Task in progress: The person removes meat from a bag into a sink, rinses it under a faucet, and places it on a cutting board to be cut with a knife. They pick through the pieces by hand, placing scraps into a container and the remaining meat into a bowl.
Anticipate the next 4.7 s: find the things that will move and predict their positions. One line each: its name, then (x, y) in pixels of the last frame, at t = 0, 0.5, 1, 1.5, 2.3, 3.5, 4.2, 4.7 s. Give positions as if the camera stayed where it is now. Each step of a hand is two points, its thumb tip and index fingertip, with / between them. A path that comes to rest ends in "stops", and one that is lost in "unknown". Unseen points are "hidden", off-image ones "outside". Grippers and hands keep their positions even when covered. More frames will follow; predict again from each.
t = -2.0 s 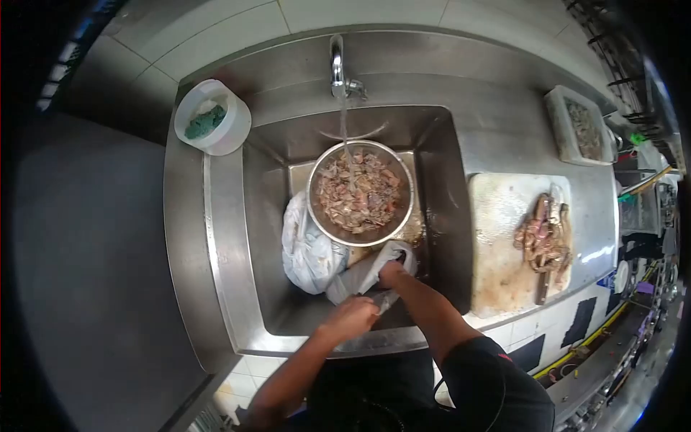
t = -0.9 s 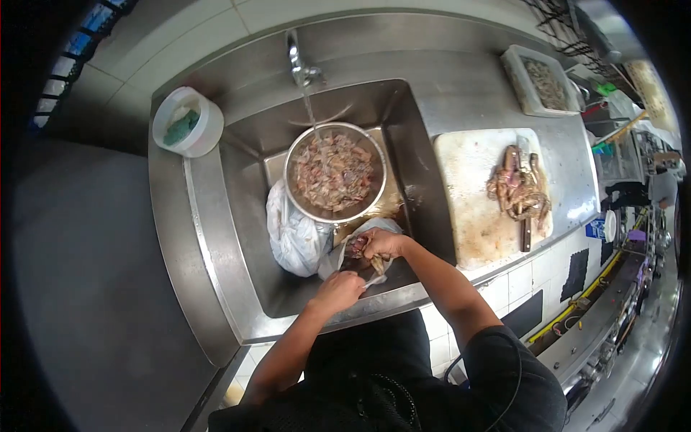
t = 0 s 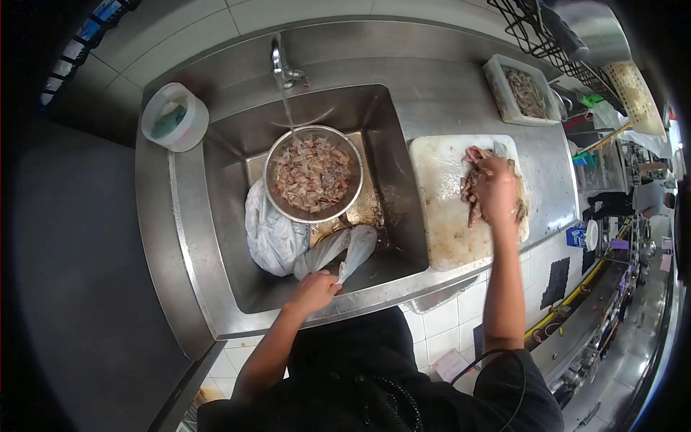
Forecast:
small raw squid piece: hidden hidden hidden hidden hidden (476, 219) (475, 241) (459, 203)
left hand: (340, 287)/(335, 288) (345, 281)/(333, 282) (343, 277)/(334, 278) (327, 135)/(326, 133) (260, 134)/(262, 144) (471, 226)/(475, 216) (467, 233)/(469, 231) (453, 198)/(452, 193)
right hand: (482, 176)/(481, 164) (338, 221)/(342, 216) (359, 225)/(365, 219) (484, 203)/(490, 197) (269, 99)/(273, 109) (509, 252)/(520, 245) (484, 251)/(485, 244) (506, 261)/(506, 258)

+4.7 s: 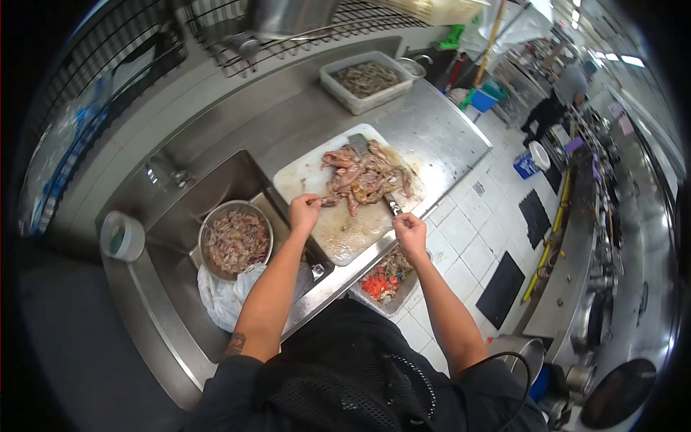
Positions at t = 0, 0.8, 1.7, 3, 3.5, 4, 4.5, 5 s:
small raw squid piece: (326, 202) (461, 242) (448, 242) (461, 237) (468, 236) (451, 235) (415, 220) (271, 210)
left hand: (317, 201)/(316, 197) (455, 243)/(456, 240) (444, 244)/(444, 242) (460, 236)/(459, 233) (466, 236)/(466, 233) (446, 230)/(446, 228) (412, 216)/(411, 213) (266, 207)/(268, 202)
right hand: (394, 223)/(393, 220) (463, 250)/(477, 231) (451, 246)/(456, 243) (463, 240)/(464, 236) (472, 238)/(473, 235) (467, 239)/(469, 229) (434, 257)/(433, 255) (437, 262)/(436, 261)

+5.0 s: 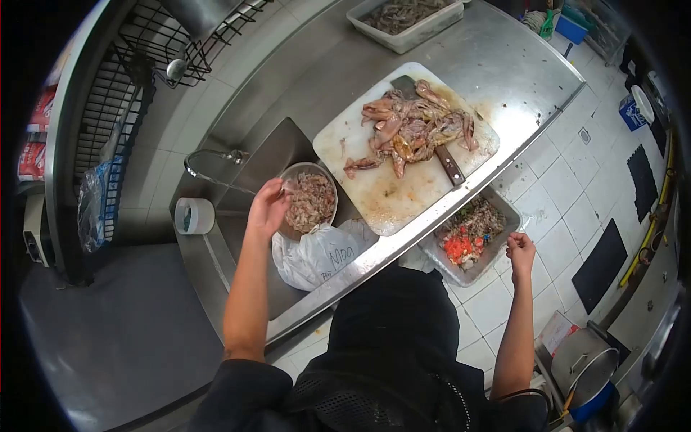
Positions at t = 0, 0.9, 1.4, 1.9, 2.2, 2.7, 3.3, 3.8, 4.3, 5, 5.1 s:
left hand: (281, 186)/(283, 179) (238, 171)/(238, 163) (222, 175)/(220, 176) (252, 226)/(250, 221) (268, 202)/(258, 202) (500, 253)/(506, 242) (477, 266)/(478, 260) (472, 288)/(473, 296) (492, 323)/(496, 336) (482, 349)/(476, 354) (483, 320)/(477, 322)
right hand: (510, 238)/(510, 235) (483, 251)/(485, 249) (496, 262)/(497, 259) (494, 360)/(494, 360) (478, 380)/(476, 379) (482, 375)/(481, 375) (473, 379)/(473, 379) (469, 381)/(468, 380) (462, 381)/(461, 381) (458, 391)/(458, 391) (460, 395)/(460, 395)

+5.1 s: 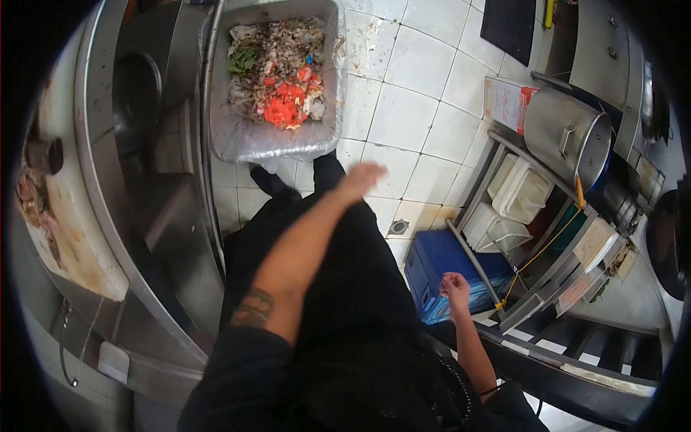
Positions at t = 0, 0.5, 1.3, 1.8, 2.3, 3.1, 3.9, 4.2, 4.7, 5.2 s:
left hand: (394, 177)/(390, 182) (147, 380)/(134, 373) (122, 391)/(117, 386) (73, 343)/(75, 330) (84, 359)/(87, 349) (91, 355)/(95, 350) (74, 344)/(77, 341) (72, 336)/(74, 332) (86, 386)/(85, 380) (85, 368)/(84, 364)
right hand: (444, 276)/(444, 275) (433, 221)/(438, 203) unknown

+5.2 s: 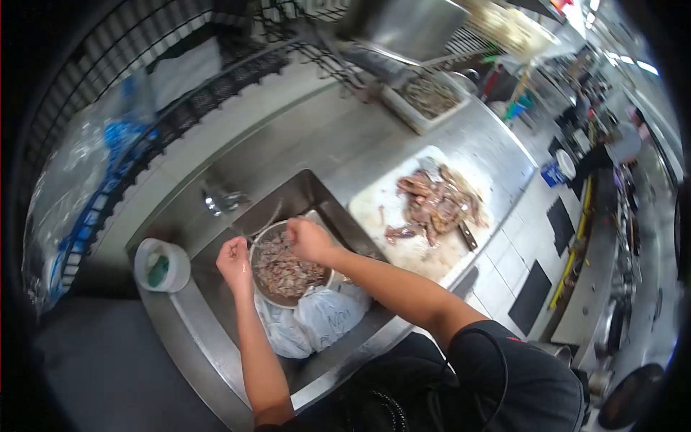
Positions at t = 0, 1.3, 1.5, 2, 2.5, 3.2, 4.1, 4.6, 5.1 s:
cleaver with wooden handle: (453, 212) (488, 193) (487, 192) (467, 238) (428, 262) (417, 235) (472, 198) (472, 196) (472, 204)
raw squid piece with tentacles: (401, 232) (413, 252) (414, 252) (413, 256) (411, 256) (398, 258) (418, 253) (324, 246) hidden
left hand: (245, 239)/(245, 237) (423, 257)/(417, 251) (418, 255)/(414, 248) (410, 262)/(410, 257) (416, 265)/(416, 258) (408, 267)/(406, 262) (422, 264)/(425, 248) (339, 244)/(332, 233) (431, 219)/(427, 206)
right hand: (296, 241)/(292, 232) (517, 213)/(512, 200) (517, 208)/(516, 203) (494, 282)/(497, 269) (457, 307)/(460, 288) (437, 277)/(441, 260) (454, 247)/(456, 229) (462, 233)/(468, 220) (476, 240)/(485, 225)

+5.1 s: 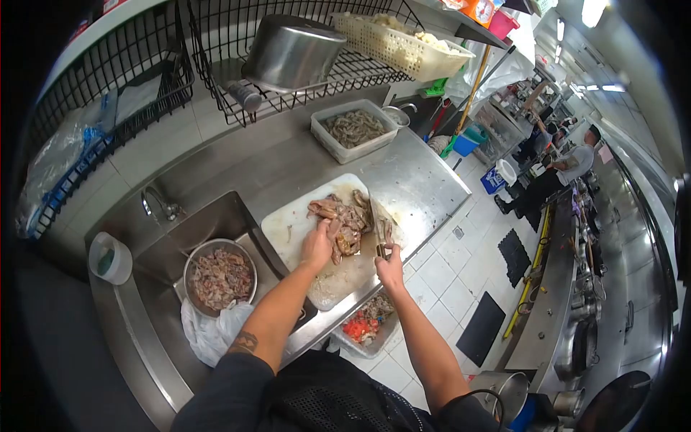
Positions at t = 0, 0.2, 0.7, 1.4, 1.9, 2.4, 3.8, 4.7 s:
cleaver with wooden handle: (379, 225) (375, 236) (352, 269) (311, 239) (311, 264) (356, 220) (375, 238) (375, 238)
long raw squid piece: (333, 229) (332, 232) (322, 272) (315, 270) (308, 271) (315, 271) (415, 309) (404, 301)
left hand: (331, 237)/(328, 225) (331, 238)/(328, 228) (306, 277)/(314, 269) (313, 273)/(312, 266) (305, 275)/(306, 269) (299, 276)/(300, 270) (418, 306)/(416, 306) (404, 299)/(402, 300)
right hand: (378, 258)/(389, 243) (370, 274)/(383, 261) (363, 312)/(368, 299) (321, 279)/(327, 269) (323, 304)/(329, 292) (359, 257)/(365, 240) (415, 333)/(415, 330) (401, 304)/(402, 301)

